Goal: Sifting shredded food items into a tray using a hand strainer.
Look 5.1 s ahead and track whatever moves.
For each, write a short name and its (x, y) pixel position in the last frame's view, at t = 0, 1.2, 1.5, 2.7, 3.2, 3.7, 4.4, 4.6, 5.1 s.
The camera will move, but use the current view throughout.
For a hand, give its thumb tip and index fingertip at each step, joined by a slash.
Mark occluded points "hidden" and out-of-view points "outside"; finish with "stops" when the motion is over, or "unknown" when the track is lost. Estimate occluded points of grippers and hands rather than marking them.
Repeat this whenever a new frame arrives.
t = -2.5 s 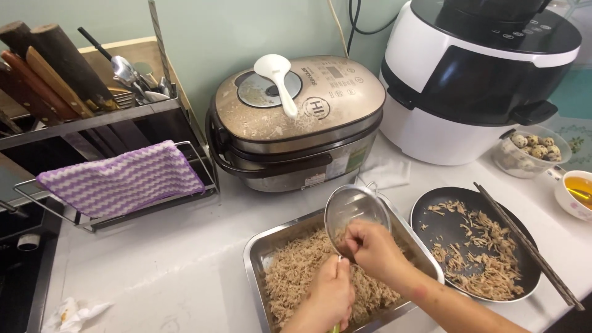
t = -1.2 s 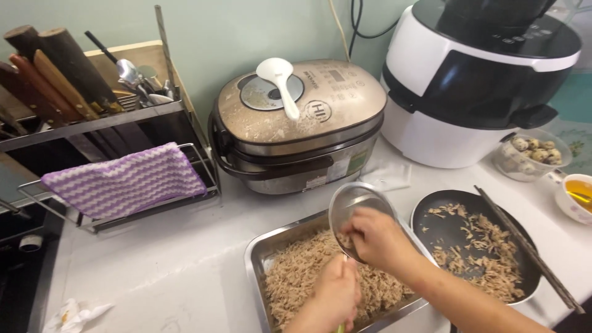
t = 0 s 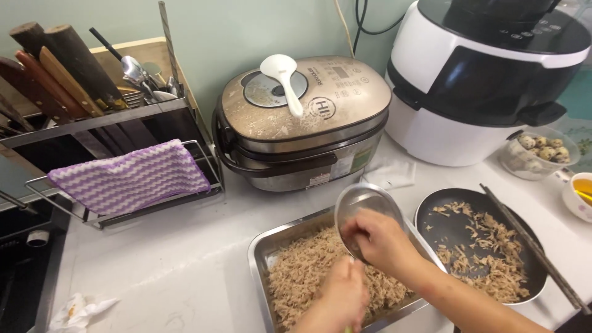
metal mesh strainer with green handle: (367, 223) (363, 225) (361, 217) (355, 218) (360, 223) (355, 222) (358, 223) (370, 228) (373, 228)
clump of shredded meat: hidden (357, 235) (358, 227) (346, 221) (350, 228) (354, 234) (344, 232) (359, 233) (363, 240)
left hand: (360, 264)/(364, 275) (349, 261)/(355, 277) (348, 254)/(355, 273) (347, 256)/(351, 276) (350, 265)/(355, 279) (339, 256)/(344, 273) (348, 262)/(358, 273) (359, 265)/(366, 282) (362, 265)/(364, 282)
right hand: (356, 236)/(351, 232) (371, 232)/(372, 236) (362, 220)/(353, 213) (352, 239)/(354, 233) (357, 245)/(353, 243) (371, 217)/(358, 209) (355, 250)/(358, 253) (360, 221)/(362, 221) (364, 219)/(365, 220)

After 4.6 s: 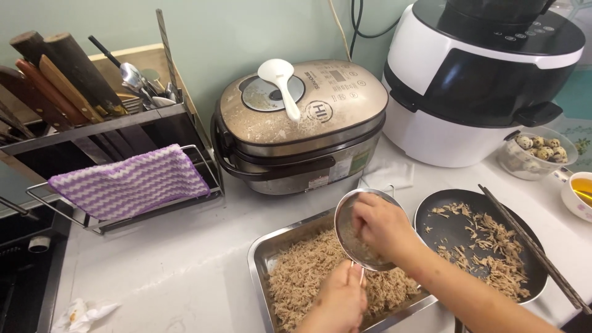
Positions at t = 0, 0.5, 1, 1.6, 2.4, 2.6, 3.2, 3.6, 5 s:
metal mesh strainer with green handle: (369, 229) (373, 229) (366, 225) (363, 229) (374, 223) (374, 224) (351, 218) (395, 238) (354, 209)
clump of shredded meat: hidden hidden hidden hidden hidden hidden (510, 279) (460, 271) (351, 231)
left hand: (359, 266)/(365, 283) (361, 266)/(364, 283) (355, 263)/(360, 281) (348, 267)/(351, 286) (339, 258)/(328, 258) (337, 257)/(329, 242) (339, 259)/(336, 263) (376, 274)/(377, 278) (340, 247)/(349, 257)
right hand: (359, 222)/(361, 222) (363, 220)/(364, 221) (353, 229)/(355, 223) (360, 223)/(360, 224) (385, 237)/(364, 223) (385, 244)/(369, 238) (396, 244)/(389, 237) (466, 278)/(462, 262) (350, 232)/(345, 229)

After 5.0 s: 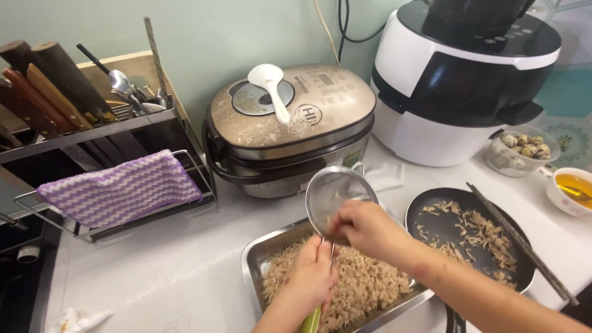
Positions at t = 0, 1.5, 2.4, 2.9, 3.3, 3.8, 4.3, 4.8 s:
metal mesh strainer with green handle: (341, 206) (348, 218) (356, 223) (351, 228) (355, 221) (346, 222) stops
left hand: (328, 244)/(337, 253) (340, 259)/(347, 268) (345, 259)/(351, 271) (338, 262)/(344, 273) (346, 258)/(353, 268) (336, 259)/(343, 261) (330, 257)/(337, 267) (337, 261)/(345, 272)
right hand: (338, 229)/(333, 225) (335, 239)/(328, 231) (346, 217)/(345, 218) (355, 226)/(356, 226) (350, 218)/(351, 219) (350, 235)/(353, 233) (355, 239)/(355, 240) (343, 238)/(335, 225)

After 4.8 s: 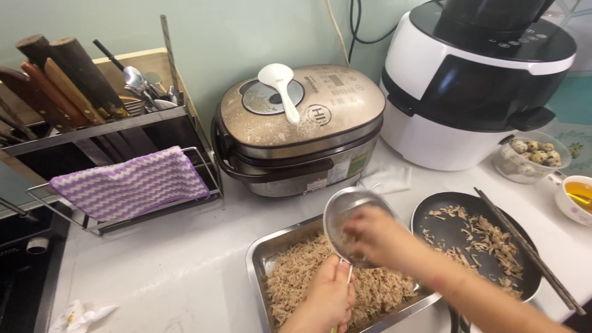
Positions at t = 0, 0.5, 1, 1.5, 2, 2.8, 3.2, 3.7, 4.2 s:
clump of shredded meat: (350, 238) (354, 233) (354, 239) (344, 231) (339, 227) (348, 227) (361, 233) (357, 234) (358, 239)
left hand: (346, 265)/(354, 277) (346, 261)/(357, 272) (344, 261)/(351, 274) (341, 259)/(349, 272) (345, 260)/(353, 267) (342, 251)/(347, 266) (355, 263)/(359, 275) (349, 265)/(357, 271) (353, 265)/(360, 269)
right hand: (354, 243)/(346, 229) (367, 233)/(365, 236) (365, 237)/(362, 235) (354, 253)/(344, 241) (357, 246)/(353, 244) (350, 233)/(344, 214) (366, 222)/(363, 220) (362, 228)/(364, 226) (359, 226)/(359, 225)

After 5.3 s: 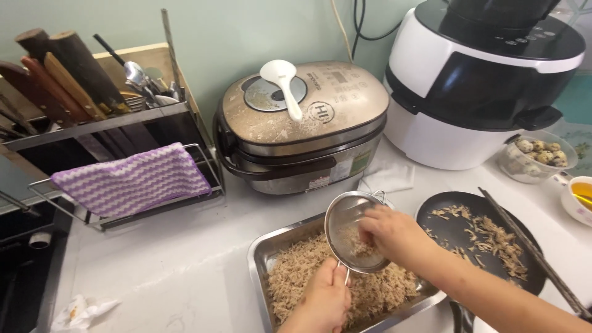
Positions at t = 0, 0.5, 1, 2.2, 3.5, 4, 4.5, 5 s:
clump of shredded meat: (360, 242) (360, 238) hidden (358, 237) (356, 235) (354, 245) (351, 231) (349, 236)
left hand: (343, 268)/(349, 279) (352, 271)/(355, 283) (358, 268)/(362, 278) (342, 263)/(349, 274) (344, 261)/(351, 275) (345, 262)/(350, 273) (345, 263)/(349, 277) (344, 263)/(351, 271)
right hand: (371, 239)/(370, 238) (365, 224)/(359, 221) (350, 234)/(346, 230) (367, 234)/(361, 223) (371, 239)/(366, 235) (370, 240)/(366, 241) (359, 244)/(344, 232) (367, 251)/(366, 254)

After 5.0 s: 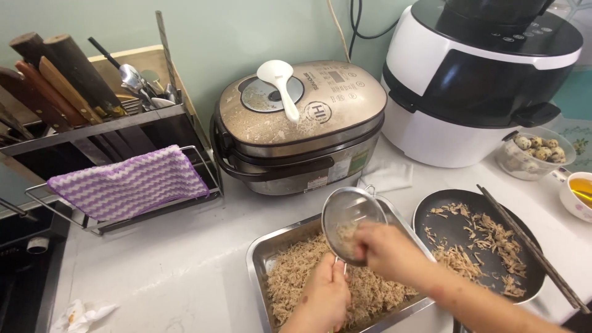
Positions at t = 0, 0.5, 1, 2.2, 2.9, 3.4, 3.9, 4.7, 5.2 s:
metal mesh strainer with green handle: (354, 226) (352, 227) (358, 221) (357, 209) (395, 234) (396, 245) (381, 223) (358, 226) (358, 229)
clump of shredded meat: (349, 235) (347, 237) (353, 232) (366, 243) hidden hidden hidden hidden hidden
clump of shredded meat: (458, 263) (458, 263) hidden hidden (441, 264) (418, 237) (368, 238) (355, 235) (353, 245)
left hand: (343, 263)/(351, 270) (339, 264)/(345, 274) (337, 259)/(336, 265) (339, 252)/(326, 257) (375, 268)/(380, 284) (376, 275)/(383, 292) (367, 263)/(376, 275) (343, 260)/(349, 274) (345, 264)/(351, 278)
right hand: (367, 250)/(366, 253) (362, 250)/(363, 252) (380, 219)/(360, 210) (376, 240)/(365, 229) (445, 281)/(433, 255) (429, 245)/(419, 237) (366, 240)/(360, 231) (371, 243)/(369, 240) (368, 251)/(362, 250)

